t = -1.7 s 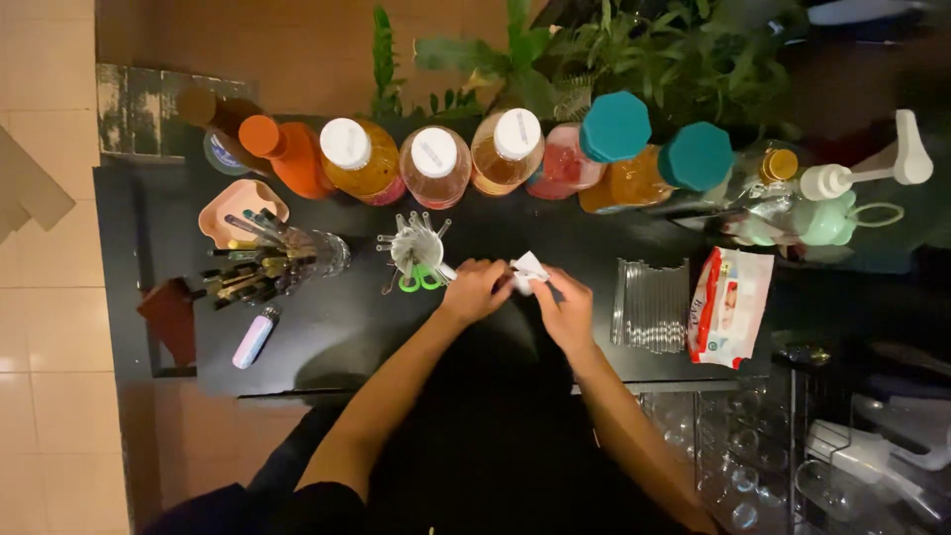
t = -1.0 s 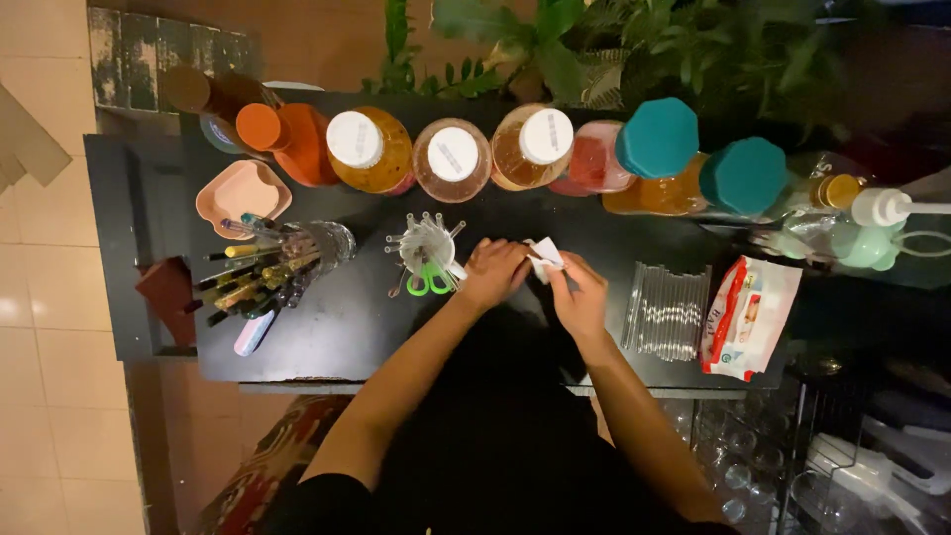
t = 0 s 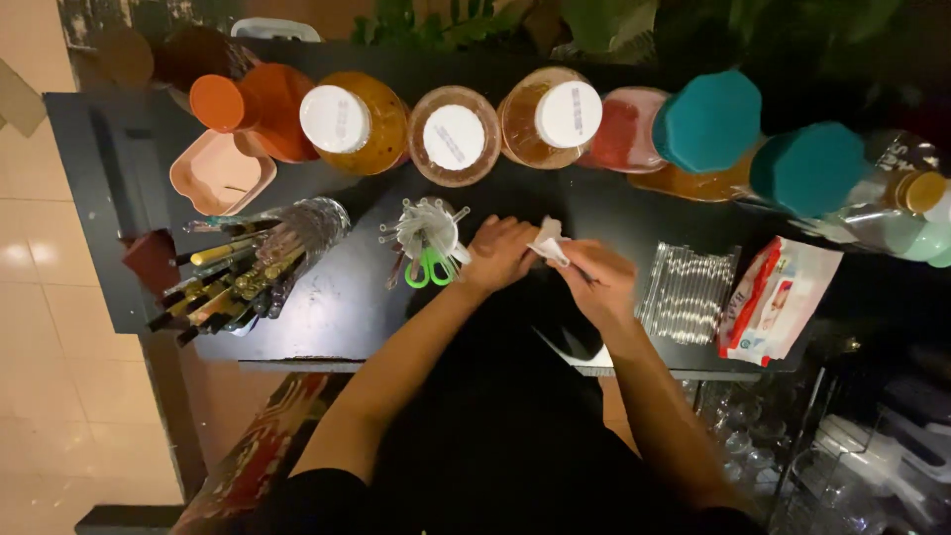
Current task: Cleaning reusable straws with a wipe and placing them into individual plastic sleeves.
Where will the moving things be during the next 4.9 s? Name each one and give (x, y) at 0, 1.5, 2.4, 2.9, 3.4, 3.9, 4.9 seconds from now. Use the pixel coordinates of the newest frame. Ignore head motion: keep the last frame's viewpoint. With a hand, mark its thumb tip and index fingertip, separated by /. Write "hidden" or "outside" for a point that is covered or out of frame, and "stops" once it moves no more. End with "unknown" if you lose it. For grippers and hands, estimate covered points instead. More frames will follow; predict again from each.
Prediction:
white wipe: (548, 242) (574, 272) (574, 302) (578, 308) (655, 295) (689, 282) (628, 299)
clear glass straw: (550, 256) (567, 289) (583, 306) (595, 294) (663, 301) (685, 297) (633, 305)
left hand: (539, 254)/(538, 241) (531, 311)/(534, 301) (541, 348)/(542, 337) (575, 343)/(576, 335) (633, 337)/(638, 327) (646, 339)/(646, 326) (577, 336)/(581, 330)
right hand: (561, 254)/(563, 242) (588, 272)/(579, 262) (582, 302)/(572, 286) (591, 304)/(584, 296) (671, 293)/(662, 282) (707, 275)/(701, 288) (646, 297)/(634, 297)

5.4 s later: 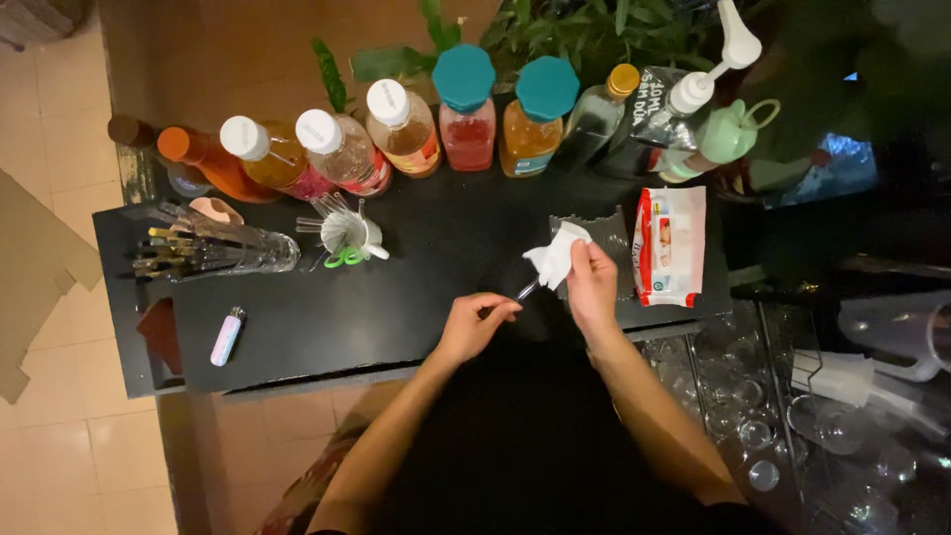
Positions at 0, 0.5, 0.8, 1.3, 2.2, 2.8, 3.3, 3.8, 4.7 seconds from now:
white wipe: (556, 256) (529, 288) (625, 242) (660, 275) (639, 328) (642, 312) (711, 277) (655, 268) (694, 277)
clear glass straw: (544, 275) (548, 265) (570, 277) (554, 258) hidden hidden hidden hidden hidden
red and white wet wipes pack: (670, 245) (670, 245) (670, 245) (670, 245) (670, 245) (670, 245) (698, 241) (656, 240) (672, 243)
bunch of clear glass straws: (591, 253) (591, 253) (591, 253) (591, 253) (618, 257) (616, 256) (604, 256) (593, 250) (604, 248)
left hand: (511, 306)/(515, 308) (523, 306)/(528, 306) (527, 311)/(526, 308) (563, 306)/(544, 300) (627, 310)/(626, 245) (627, 308)/(623, 244) (627, 307)/(623, 245) (620, 297)/(617, 236) (652, 300)/(643, 235)
right hand: (576, 245)/(559, 245) (536, 283)/(525, 276) (652, 233)/(633, 219) (690, 265)/(665, 254) (661, 322)/(648, 308) (657, 309)/(638, 307) (725, 272)/(718, 269) (668, 262)/(660, 256) (717, 269)/(699, 264)

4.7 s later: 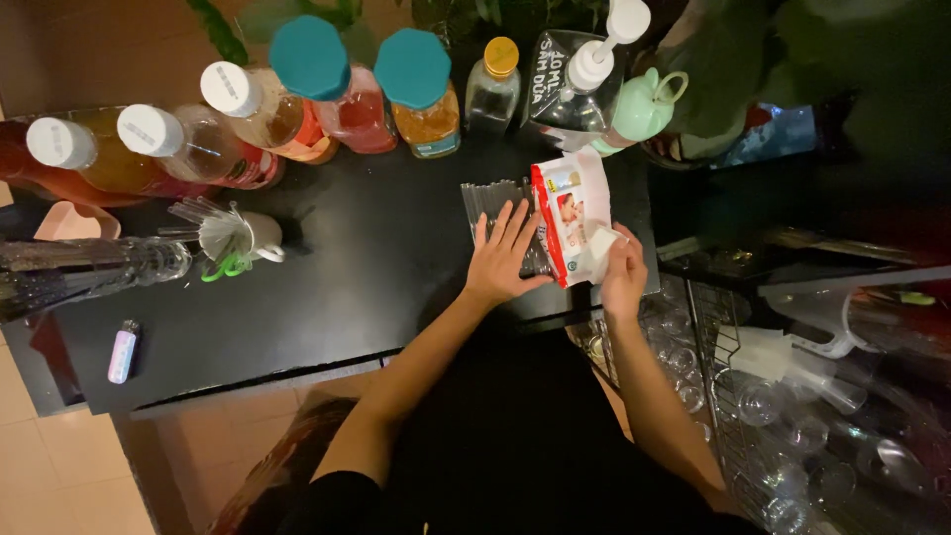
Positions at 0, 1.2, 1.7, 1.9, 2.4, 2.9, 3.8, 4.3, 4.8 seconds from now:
white wipe: (600, 250) (373, 285) (345, 268) (376, 258) (379, 264) (243, 302) (287, 300) (331, 292) (295, 305)
clear glass straw: hidden hidden hidden hidden (116, 236) (208, 279) (287, 278) (328, 291) (309, 299)
red and white wet wipes pack: (574, 215) (547, 199) stops
bunch of clear glass straws: (502, 227) (480, 210) stops
left hand: (551, 281)/(535, 213) (350, 301)/(350, 302) (256, 295)/(259, 293) (131, 254)/(127, 250) (106, 236)/(106, 240) (188, 337)/(192, 340) (292, 319)/(288, 304) (315, 305)/(317, 296) (312, 303)/(312, 293)
right hand: (621, 241)/(607, 235) (387, 272)/(392, 254) (351, 263)/(350, 251) (376, 257)/(374, 247) (384, 259)/(372, 256) (287, 285)/(225, 279) (299, 297)/(293, 281) (334, 281)/(326, 272) (312, 300)/(291, 294)

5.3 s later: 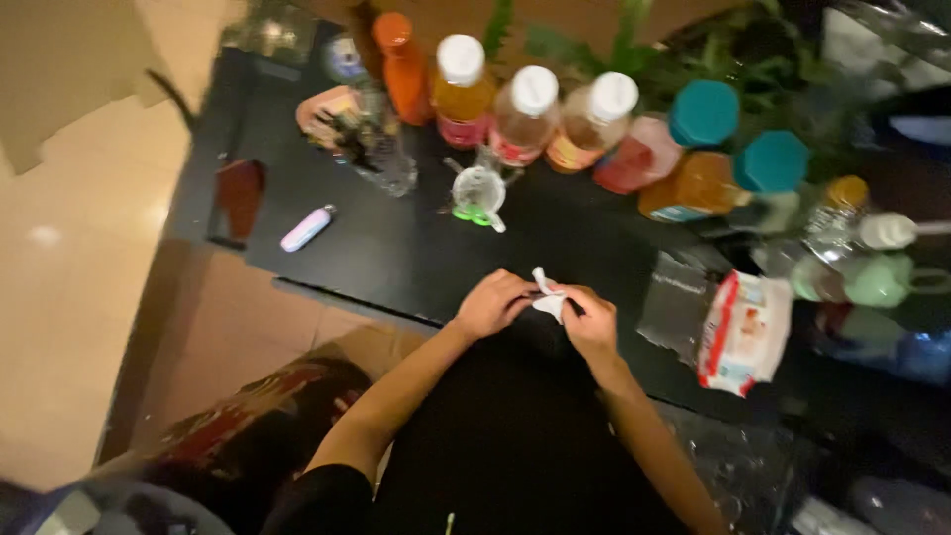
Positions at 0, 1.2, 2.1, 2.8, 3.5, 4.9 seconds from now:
white wipe: (547, 297) (473, 323) (374, 390) (381, 348) (523, 322) (557, 282)
clear glass straw: (541, 294) (473, 311) (370, 371) (380, 331) (517, 329) (555, 282)
left hand: (530, 302)/(537, 288) (469, 325)/(465, 314) (363, 395)/(349, 388) (365, 371)/(359, 359) (496, 337)/(499, 329) (553, 294)/(553, 283)
right hand: (563, 296)/(557, 285) (484, 309)/(467, 302) (373, 363)/(355, 375) (389, 332)/(376, 329) (536, 324)/(534, 307) (570, 286)/(564, 272)

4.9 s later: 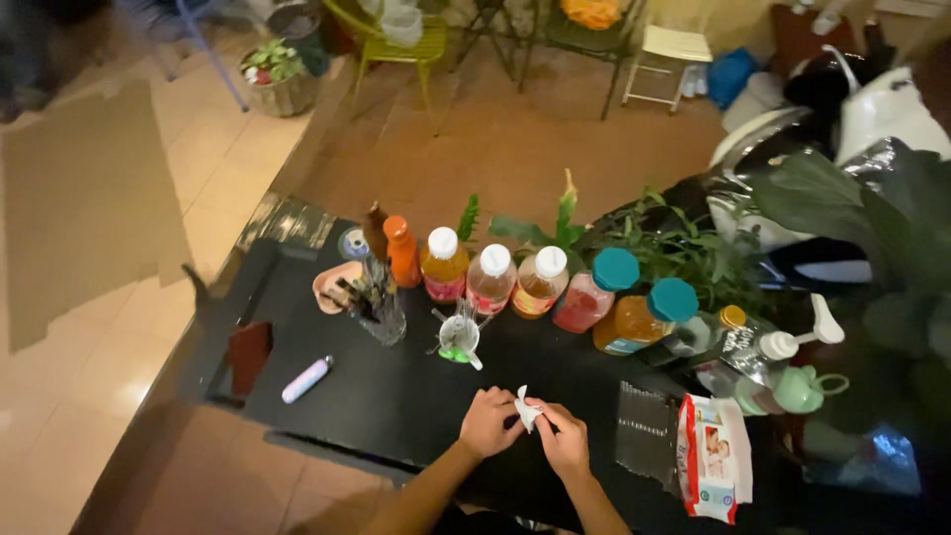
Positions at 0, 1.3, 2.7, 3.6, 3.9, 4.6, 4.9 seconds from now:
white wipe: (526, 410) (536, 383) (547, 388) (547, 379) (549, 376) (552, 371) (544, 378)
clear glass straw: (525, 412) (535, 388) (543, 394) (542, 386) stops
left hand: (524, 425)/(523, 414) (525, 400)/(527, 395) (538, 406)/(535, 399) (535, 397)/(534, 390) (536, 400)/(530, 394) (532, 393)/(533, 388) (533, 394)/(535, 387)
right hand: (537, 413)/(531, 400) (550, 386)/(544, 374) (555, 393)/(551, 382) (558, 386)/(553, 374) (556, 382)/(553, 371) (558, 378)/(556, 367) (550, 387)/(548, 371)

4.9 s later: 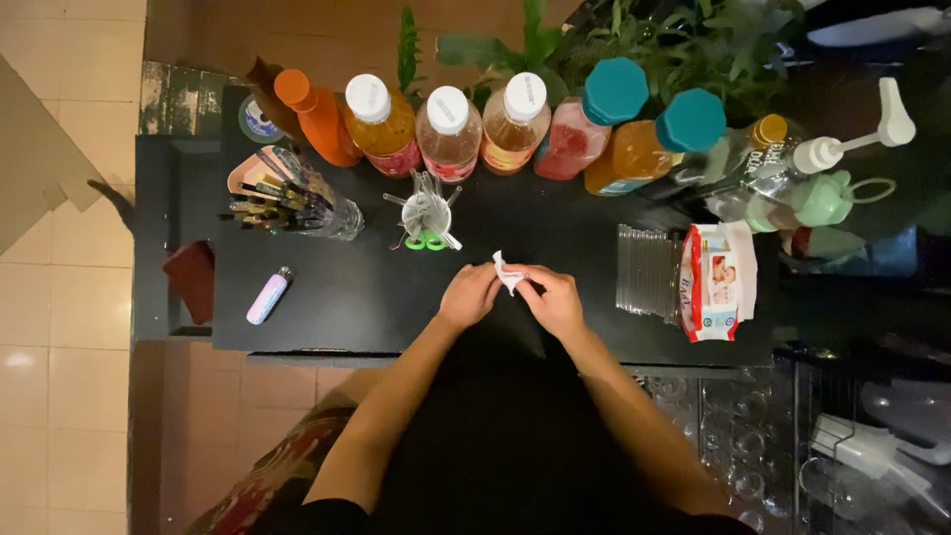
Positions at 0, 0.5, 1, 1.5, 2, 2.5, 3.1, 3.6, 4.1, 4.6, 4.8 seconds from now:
white wipe: (507, 273) (506, 281) (509, 272) (506, 277) (504, 277) (510, 273) (517, 272) (581, 289) (650, 304) (713, 302) (760, 319)
clear glass straw: (507, 276) (506, 281) (508, 275) (506, 280) (505, 280) (509, 278) (517, 279) (562, 302) (640, 318) (668, 321) (622, 285)
left hand: (502, 281)/(503, 273) (505, 288)/(501, 275) (506, 284)/(501, 276) (499, 285)/(504, 274) (499, 286)/(500, 277) (502, 283)/(502, 276) (505, 285)/(502, 280) (522, 312)/(525, 315) (606, 333)/(608, 321) (626, 337)/(625, 327) (602, 316)/(595, 315)
right hand: (516, 281)/(510, 265) (513, 283)/(510, 270) (521, 272)/(513, 259) (515, 283)/(513, 272) (515, 281)/(510, 269) (520, 275)/(517, 265) (529, 278)/(528, 265) (597, 297)/(594, 286) (664, 309)/(660, 299) (728, 306)/(720, 294) (776, 315)/(769, 306)

